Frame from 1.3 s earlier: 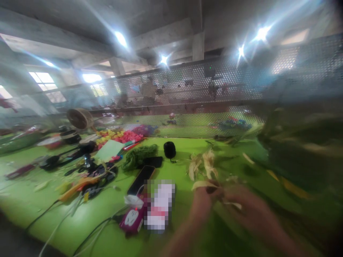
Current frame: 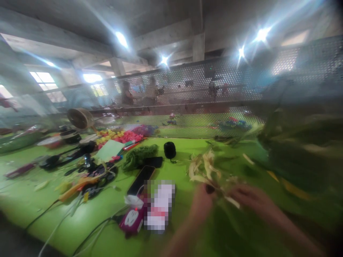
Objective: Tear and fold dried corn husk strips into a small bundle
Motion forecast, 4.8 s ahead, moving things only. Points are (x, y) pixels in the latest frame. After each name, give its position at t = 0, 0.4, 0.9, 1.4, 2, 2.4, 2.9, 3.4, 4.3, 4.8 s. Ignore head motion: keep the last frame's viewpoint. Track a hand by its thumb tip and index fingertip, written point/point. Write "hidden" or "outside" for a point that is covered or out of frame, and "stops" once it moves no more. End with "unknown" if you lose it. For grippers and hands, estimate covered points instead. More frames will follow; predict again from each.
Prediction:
small bundle of dried corn husk strips: (220, 191) (223, 193) (222, 190) (223, 188) (224, 193) (227, 199) (227, 199) (223, 203) (222, 199) (223, 199)
left hand: (221, 195)/(221, 191) (227, 199)/(229, 202) (227, 194)/(229, 192) (226, 193)/(230, 192) (227, 209)/(226, 213) (232, 209)/(235, 209) (222, 194)/(228, 204) (222, 198)/(226, 206) (222, 199)/(226, 211) (222, 202)/(228, 211)
right hand: (231, 194)/(227, 197) (229, 193)/(226, 194) (230, 190)/(227, 185) (231, 188)/(227, 187) (227, 199)/(226, 194) (234, 196)/(232, 199) (230, 196)/(227, 199) (227, 201)/(226, 204) (235, 204)/(225, 203) (230, 204)/(226, 205)

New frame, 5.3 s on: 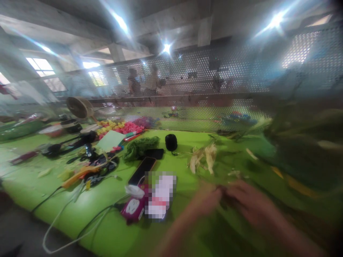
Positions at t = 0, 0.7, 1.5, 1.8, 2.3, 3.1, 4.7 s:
small bundle of dried corn husk strips: (223, 191) (223, 185) (221, 178) (219, 178) (217, 179) (229, 183) (233, 183)
left hand: (222, 191)/(226, 203) (224, 183)/(229, 188) (217, 174)/(222, 179) (215, 172)/(220, 177) (210, 170)/(215, 175) (227, 182)/(225, 194) (231, 183)/(232, 193)
right hand: (228, 197)/(226, 203) (229, 197)/(220, 193) (224, 190)/(221, 194) unknown

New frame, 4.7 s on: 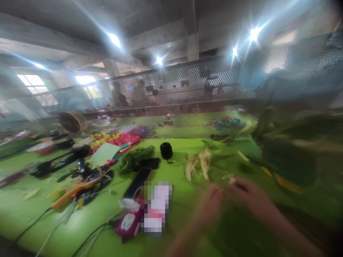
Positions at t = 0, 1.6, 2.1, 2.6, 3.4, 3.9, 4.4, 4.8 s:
small bundle of dried corn husk strips: (226, 186) (217, 186) (218, 188) (216, 187) (218, 187) (223, 189) (226, 192) (220, 199)
left hand: (223, 187)/(225, 197) (211, 179)/(217, 185) (214, 183)/(216, 194) (218, 183)/(219, 187) (221, 188)/(216, 194) (224, 199)/(224, 202) (227, 208)/(229, 211) (228, 212)/(235, 207)
right hand: (227, 185)/(230, 193) (225, 188)/(226, 190) (226, 188)/(226, 192) (220, 191)/(223, 203) (228, 185)/(227, 194) (226, 183)/(225, 184) (228, 186)/(230, 190) (224, 198)/(220, 199)

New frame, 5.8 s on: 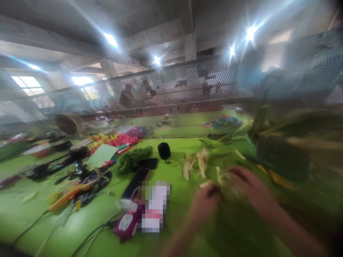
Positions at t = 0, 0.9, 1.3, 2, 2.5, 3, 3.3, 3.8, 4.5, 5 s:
small bundle of dried corn husk strips: (221, 184) (222, 187) (223, 191) (215, 185) (216, 187) (218, 188) (213, 183) stops
left hand: (223, 196)/(226, 195) (222, 190)/(223, 197) (224, 194)/(222, 202) (215, 186)/(212, 190) unknown
right hand: (229, 177)/(225, 174) (223, 182)/(224, 186) (225, 181)/(227, 186) (221, 188)/(223, 195) (220, 194)/(215, 193) (222, 186)/(223, 192) (227, 179)/(225, 179) (221, 184)/(218, 183) (221, 185)/(221, 186) (221, 183)/(217, 185)

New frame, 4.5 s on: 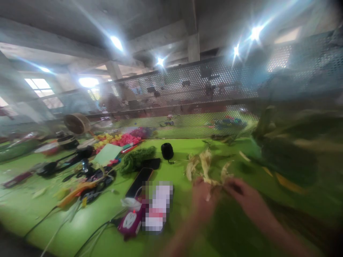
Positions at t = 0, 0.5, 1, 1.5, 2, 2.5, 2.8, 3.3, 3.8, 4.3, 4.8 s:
small bundle of dried corn husk strips: (219, 184) (219, 185) (219, 189) (223, 192) (217, 187) (219, 184) (220, 185) (223, 182) (227, 182) (221, 182) (219, 184)
left hand: (219, 188)/(221, 191) (217, 184)/(218, 185) (221, 195)/(222, 200) (226, 204)/(230, 208) (216, 184)/(214, 191) (219, 189)/(220, 192) (221, 191)/(221, 189) (220, 187)/(221, 189) (225, 198)/(228, 203) (219, 186)/(222, 183) (219, 186)/(220, 196)
right hand: (225, 186)/(224, 188) (224, 185)/(221, 186) (227, 185)/(227, 182) (226, 189)/(227, 192) (219, 190)/(220, 195) (223, 185)/(222, 189) (228, 182)/(227, 185) (226, 183)/(226, 185) (230, 182)/(231, 188) (227, 185)/(226, 186) (226, 186)/(224, 183)

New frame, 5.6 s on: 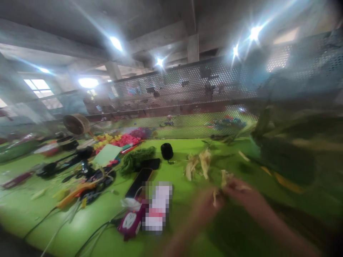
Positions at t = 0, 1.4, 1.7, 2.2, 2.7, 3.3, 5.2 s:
small bundle of dried corn husk strips: (222, 187) (215, 188) (216, 186) (217, 185) (218, 184) (216, 186) hidden
left hand: (224, 196)/(226, 204) (216, 188)/(215, 191) (222, 189)/(220, 187) (214, 181)/(217, 190) (216, 185)/(216, 189) (215, 189)/(217, 194) unknown
right hand: (225, 188)/(226, 191) (221, 194)/(216, 192) (227, 185)/(225, 187) (225, 188)/(222, 188) (224, 187)/(220, 185) (224, 192)/(218, 187) (181, 221)/(170, 216)

